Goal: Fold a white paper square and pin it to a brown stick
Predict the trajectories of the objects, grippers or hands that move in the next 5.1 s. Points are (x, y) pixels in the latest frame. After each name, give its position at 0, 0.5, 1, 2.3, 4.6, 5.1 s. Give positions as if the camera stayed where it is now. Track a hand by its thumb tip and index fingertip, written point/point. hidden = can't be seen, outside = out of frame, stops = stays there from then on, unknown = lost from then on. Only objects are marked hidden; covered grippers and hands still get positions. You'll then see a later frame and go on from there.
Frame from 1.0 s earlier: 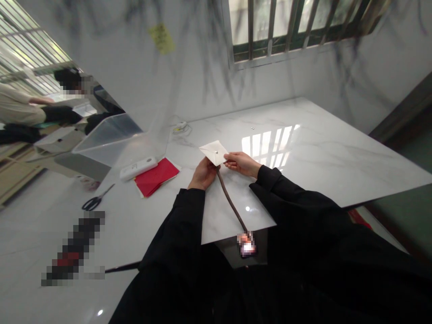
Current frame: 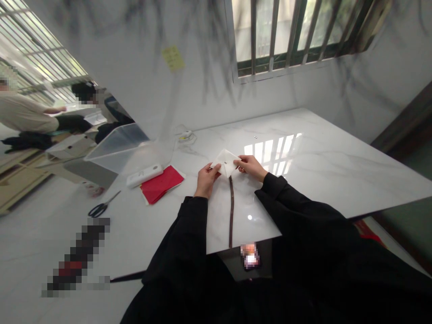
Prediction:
left hand: (222, 164)/(219, 162) (224, 166)/(219, 162) (225, 168)/(216, 161) (227, 168)/(221, 163) (222, 165)/(217, 158) (231, 171)/(209, 151)
right hand: (233, 162)/(234, 164) (232, 165)/(233, 167) (233, 161)/(234, 155) (226, 169)/(226, 170) (227, 176)/(226, 164) (234, 167)/(237, 152)

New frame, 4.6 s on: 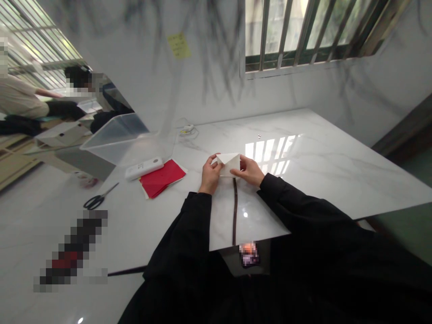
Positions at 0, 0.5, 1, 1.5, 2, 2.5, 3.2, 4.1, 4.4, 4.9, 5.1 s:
creased white paper square: (229, 165) (234, 163) (234, 159) (235, 161) (236, 162) (236, 160) (236, 161) (163, 177) (162, 176) (164, 175) (161, 180)
left hand: (226, 161)/(220, 154) (235, 168)/(212, 147) (221, 163)/(211, 152) (218, 159)/(210, 162) (219, 161)/(211, 159) (221, 164)/(217, 156) (217, 159)/(217, 151) (185, 181)/(182, 173) (180, 178)/(172, 172) (178, 173)/(171, 167) (188, 157)/(187, 163)
right hand: (230, 172)/(230, 161) (237, 164)/(240, 149) (244, 159)/(245, 149) (244, 162)/(242, 156) (247, 165)/(235, 153) (244, 159)/(240, 149) (243, 156)/(241, 148) (239, 163)/(236, 157) stops

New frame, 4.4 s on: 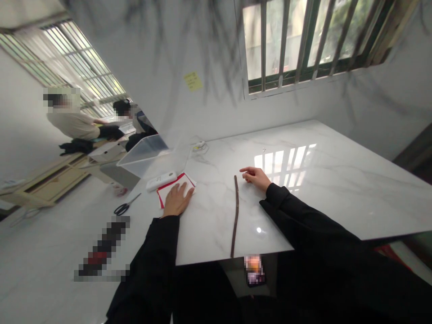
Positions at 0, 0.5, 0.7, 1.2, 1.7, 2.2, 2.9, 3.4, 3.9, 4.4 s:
creased white paper square: (175, 188) (176, 187) (170, 193) (170, 193) (170, 193) (176, 189) (177, 184) (192, 178) (234, 175) (248, 163)
stack of colored paper: (174, 190) (174, 190) (174, 190) (174, 190) (174, 190) (174, 190) (174, 189) (190, 184) (235, 185) (250, 173)
left hand: (192, 190)/(186, 184) (190, 185)/(185, 179) (197, 171)/(197, 176) (217, 170)/(218, 185) (211, 177)/(208, 180) (198, 187)/(184, 180) (181, 188)/(182, 171) (191, 181)/(179, 160) (229, 178)/(226, 165) (225, 167)/(224, 171)
right hand: (243, 176)/(240, 172) (243, 176)/(240, 173) (243, 175)/(241, 173) (239, 175)/(255, 181) (241, 174)/(256, 180) (240, 176)/(254, 180) (241, 173)/(253, 179) (240, 175)/(245, 177) (246, 166)/(242, 173) (259, 162)/(259, 161)

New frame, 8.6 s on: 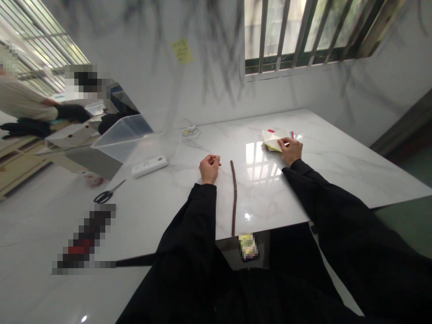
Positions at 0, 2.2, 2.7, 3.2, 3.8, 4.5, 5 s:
white paper square: hidden (223, 154) (225, 155) (223, 154) (220, 148) (232, 151) (232, 159)
left hand: (219, 156)/(219, 160) (220, 157)/(215, 153) (220, 157)/(216, 154) (220, 158)/(215, 153) (221, 156)/(213, 149) (231, 158)/(218, 147) (228, 157)/(217, 146)
right hand: (279, 138)/(279, 143) (274, 287)/(258, 279) unknown

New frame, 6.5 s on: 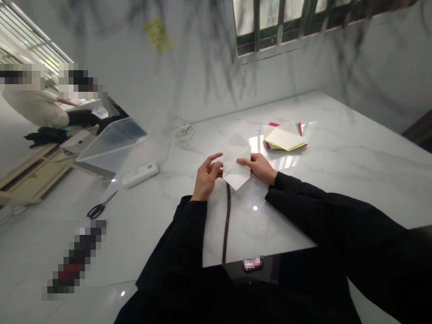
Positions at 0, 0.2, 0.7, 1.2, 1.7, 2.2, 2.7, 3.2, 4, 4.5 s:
white paper square: (237, 162) (239, 159) (236, 157) (233, 159) (230, 155) (233, 151) (234, 156) (233, 159) (225, 163) (228, 169)
left hand: (223, 163)/(222, 155) (229, 172)/(228, 157) (231, 168)/(228, 168) (233, 169)/(226, 157) (229, 167)/(218, 154) (226, 169)/(223, 160) (227, 171)/(224, 166) (225, 169)/(222, 165) (219, 168)/(219, 162) (226, 171)/(227, 166)
right hand: (236, 160)/(236, 162) (240, 153)/(240, 155) (235, 162)/(236, 165) (233, 165)/(234, 169) (231, 166)/(235, 169) (230, 164)/(235, 171) (232, 164)/(239, 171) (233, 163)/(242, 170) (238, 157)/(240, 164) (231, 167)/(231, 167)

